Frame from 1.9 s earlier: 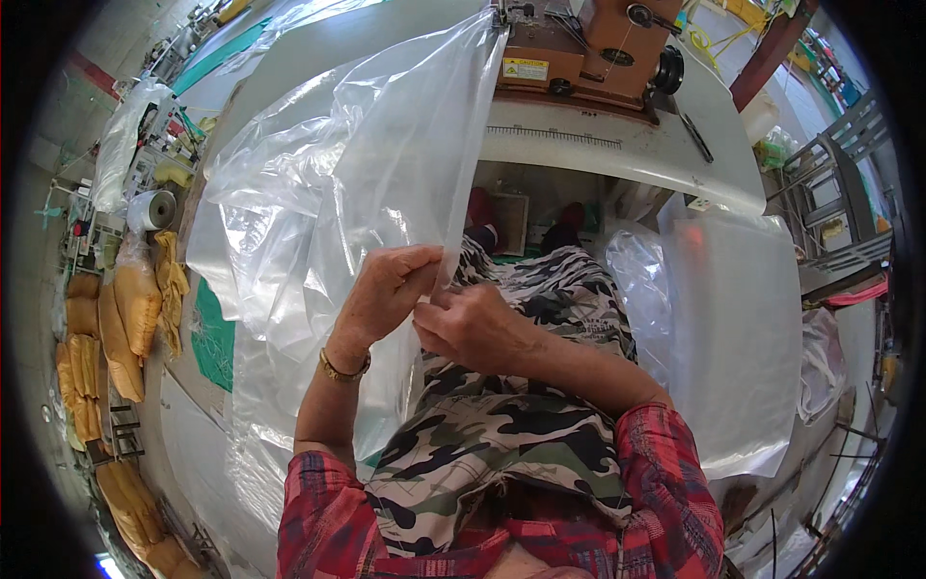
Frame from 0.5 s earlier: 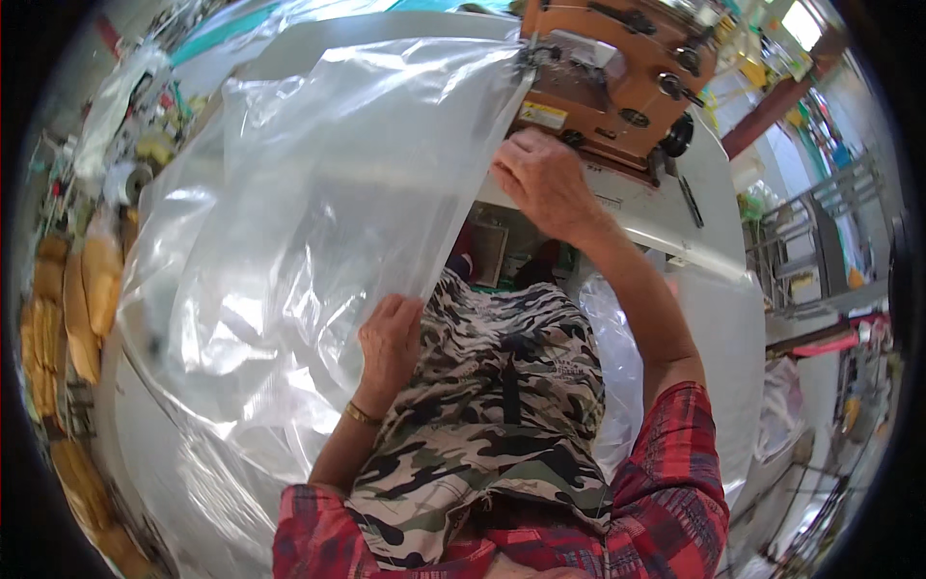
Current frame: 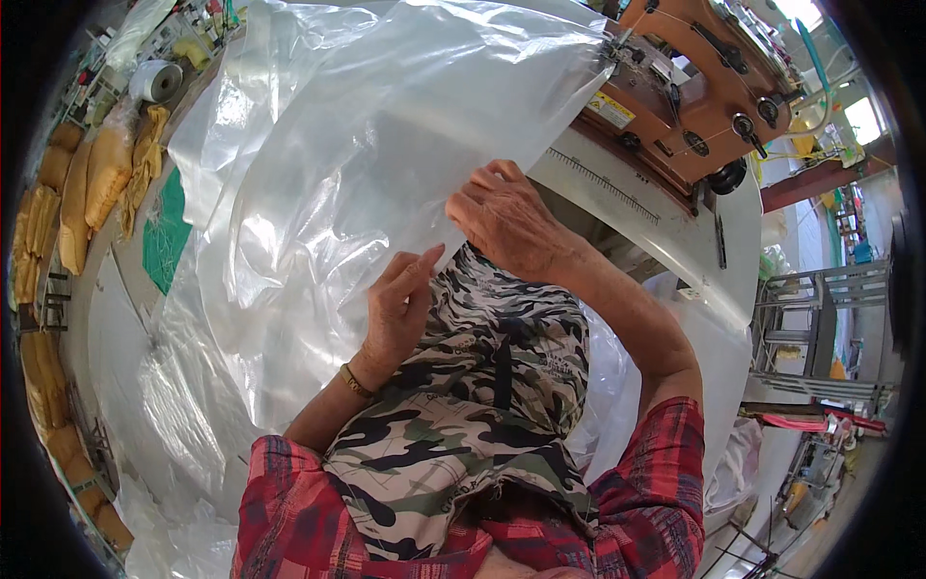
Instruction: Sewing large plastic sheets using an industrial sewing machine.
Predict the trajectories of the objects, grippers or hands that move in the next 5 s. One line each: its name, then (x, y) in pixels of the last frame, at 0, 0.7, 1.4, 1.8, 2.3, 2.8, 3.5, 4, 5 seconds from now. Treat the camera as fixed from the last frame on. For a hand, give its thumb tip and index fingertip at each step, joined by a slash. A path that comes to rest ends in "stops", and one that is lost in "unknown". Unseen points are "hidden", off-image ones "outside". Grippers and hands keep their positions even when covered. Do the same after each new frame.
large clear plastic sheet: (376, 174) (366, 169) (367, 160) (386, 116) (392, 88) (396, 83) (393, 103) (406, 119) (418, 116)
left hand: (428, 276)/(436, 247) (440, 258)/(441, 239) (443, 250)/(460, 220) (430, 226)/(438, 209) (406, 228)/(416, 210) (391, 207)/(399, 182) (395, 223)/(405, 206) (466, 272)/(480, 256) (473, 265)/(480, 240)
right hand: (462, 220)/(465, 215) (485, 217)/(494, 206) (477, 210)/(500, 192) (506, 169)/(538, 148) (507, 154)/(534, 138) (529, 124)/(552, 114) (546, 109)/(578, 90) (569, 88)/(605, 80) (588, 97)/(600, 70)

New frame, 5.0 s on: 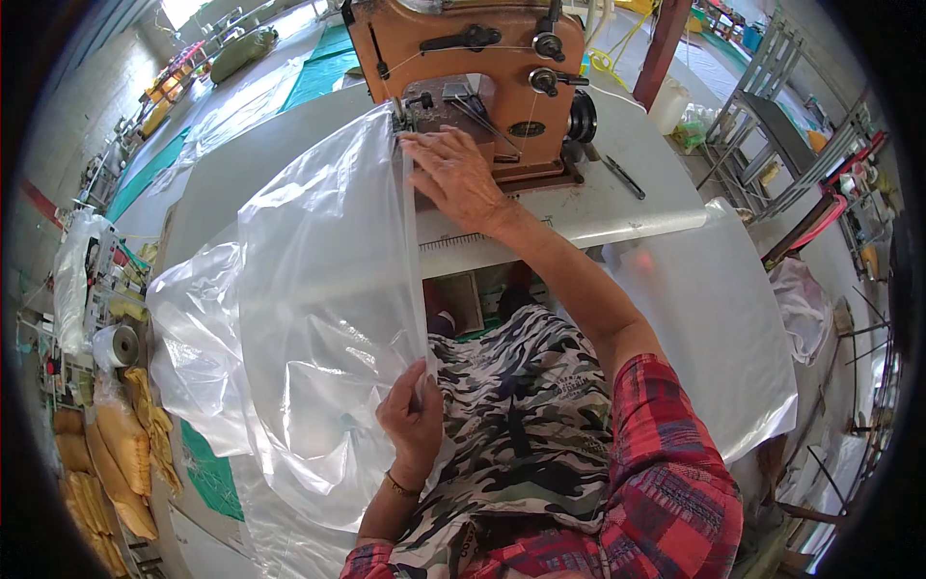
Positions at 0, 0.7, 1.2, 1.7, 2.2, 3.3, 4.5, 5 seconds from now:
large clear plastic sheet: (304, 311) (311, 307) (311, 299) (304, 279) (298, 295) (319, 364) (308, 388) (313, 371)
left hand: (428, 381)/(418, 361) (458, 376)/(454, 354) (441, 357)/(438, 332) (416, 264)/(420, 242) (396, 234)/(385, 209) (340, 338)/(308, 293) (419, 438)/(416, 434) (413, 447)/(416, 436)
right hand: (411, 180)/(403, 149) (424, 174)/(410, 149) (421, 174)/(407, 153) (418, 179)/(402, 156) (433, 201)/(422, 179) (437, 472)/(447, 482) (436, 492)/(443, 484) (435, 486)/(442, 480)

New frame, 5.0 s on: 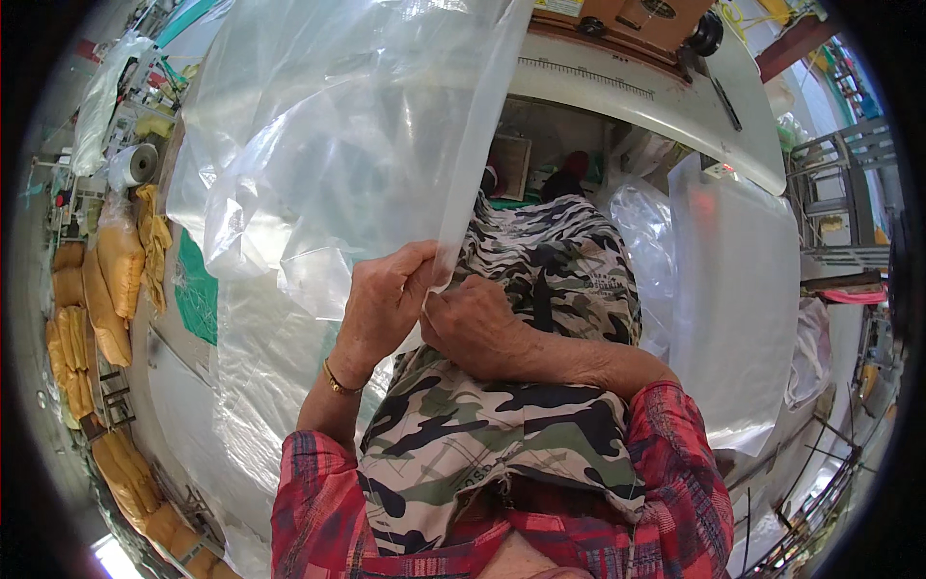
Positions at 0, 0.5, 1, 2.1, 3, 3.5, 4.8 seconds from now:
large clear plastic sheet: (347, 145) (370, 73) (340, 105) (360, 187) (321, 167) (335, 78) (368, 36)
left hand: (432, 262)/(439, 251) (338, 238)/(343, 222) (430, 260)/(436, 250) (464, 268)/(442, 232) (440, 253)/(440, 223) (428, 247)/(433, 233) (499, 76)/(501, 75)
right hand: (433, 325)/(444, 319) (441, 161)/(470, 138) (397, 218)/(386, 202) (480, 247)/(470, 243) (465, 170)/(473, 149) (495, 89)/(498, 61) (515, 2)/(512, 22)

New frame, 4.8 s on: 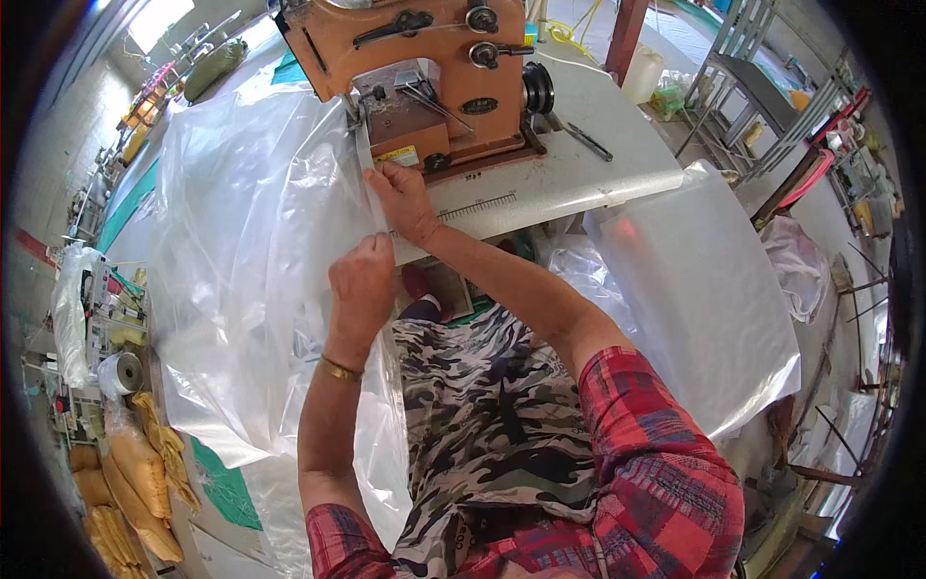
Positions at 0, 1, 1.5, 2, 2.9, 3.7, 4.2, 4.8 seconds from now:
large clear plastic sheet: (268, 268) (261, 276) (262, 269) (262, 277) (251, 270) stops
left hand: (381, 255)/(382, 254) (382, 253)/(369, 239) (398, 270)/(376, 256) (385, 219)/(368, 204) (364, 188)/(360, 173) (354, 194)/(357, 178) (358, 184)/(355, 175) (385, 210)/(387, 187)
right hand: (365, 174)/(372, 193) (377, 172)/(360, 158) (372, 170)/(358, 157) (375, 172)/(358, 156) (375, 171)/(363, 152) stops

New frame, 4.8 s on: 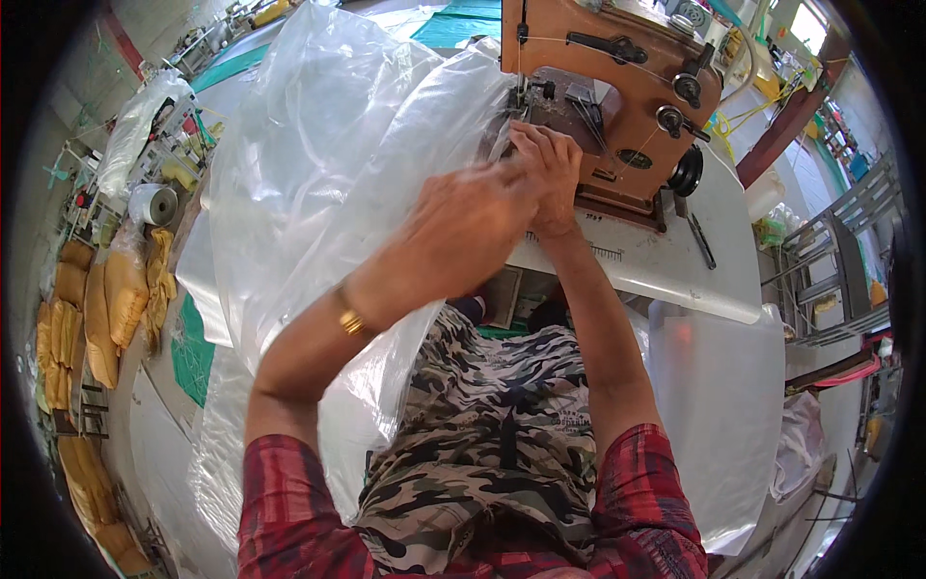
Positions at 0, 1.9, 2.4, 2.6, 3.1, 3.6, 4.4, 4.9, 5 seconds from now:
large clear plastic sheet: (340, 181) (343, 224) (324, 253) (329, 256) (335, 277) (360, 236) (284, 223) (315, 256) (323, 257)
left hand: (517, 207)/(528, 187) (304, 209)/(291, 213) (432, 330)/(433, 295) (384, 337)/(372, 302) (333, 298)/(337, 276) (414, 291)/(407, 287) (273, 281)/(273, 271) (377, 199)/(400, 162) (365, 199)/(390, 167)
right hand: (514, 159)/(515, 131) (525, 87)/(531, 84) (433, 313)/(442, 312) (450, 309)/(440, 318) (525, 368)/(512, 386) (553, 361)/(548, 383) (504, 336)/(496, 349) (485, 334)/(477, 344) (483, 331)/(478, 343)

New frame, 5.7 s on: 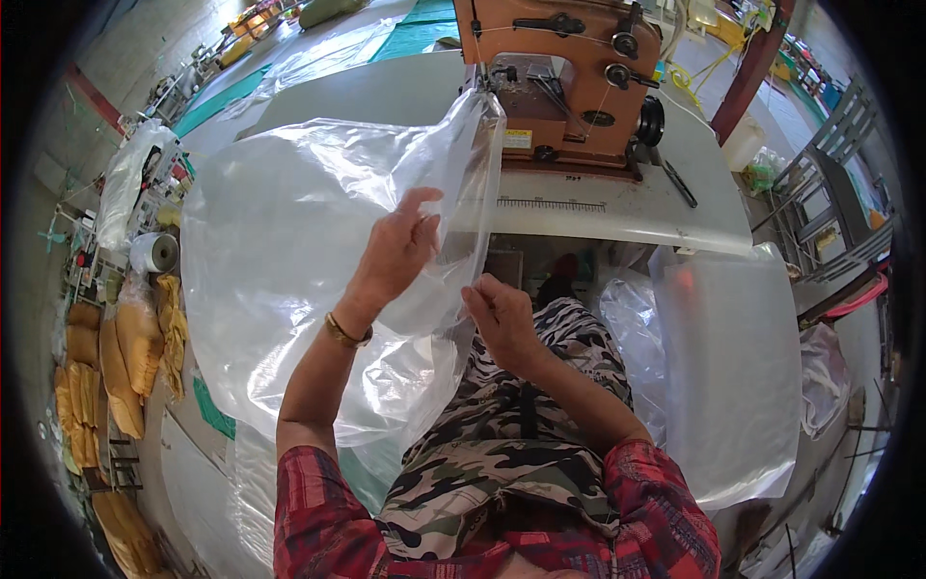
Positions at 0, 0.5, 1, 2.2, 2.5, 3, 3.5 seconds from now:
large clear plastic sheet: (326, 275) (334, 260) (342, 241) (323, 233) (326, 235) (322, 227) (337, 215)
left hand: (435, 222)/(440, 200) (435, 225)/(444, 229) (433, 221)/(428, 230) (425, 244)/(424, 239) (432, 243)/(431, 236) (427, 236)/(428, 232) (416, 232)/(419, 228)
right hand: (466, 291)/(478, 304) (429, 300)/(444, 301) (431, 284)/(440, 280) (365, 298)/(366, 295) (473, 170)/(481, 166) (476, 124)/(480, 120) (465, 138)/(467, 132)

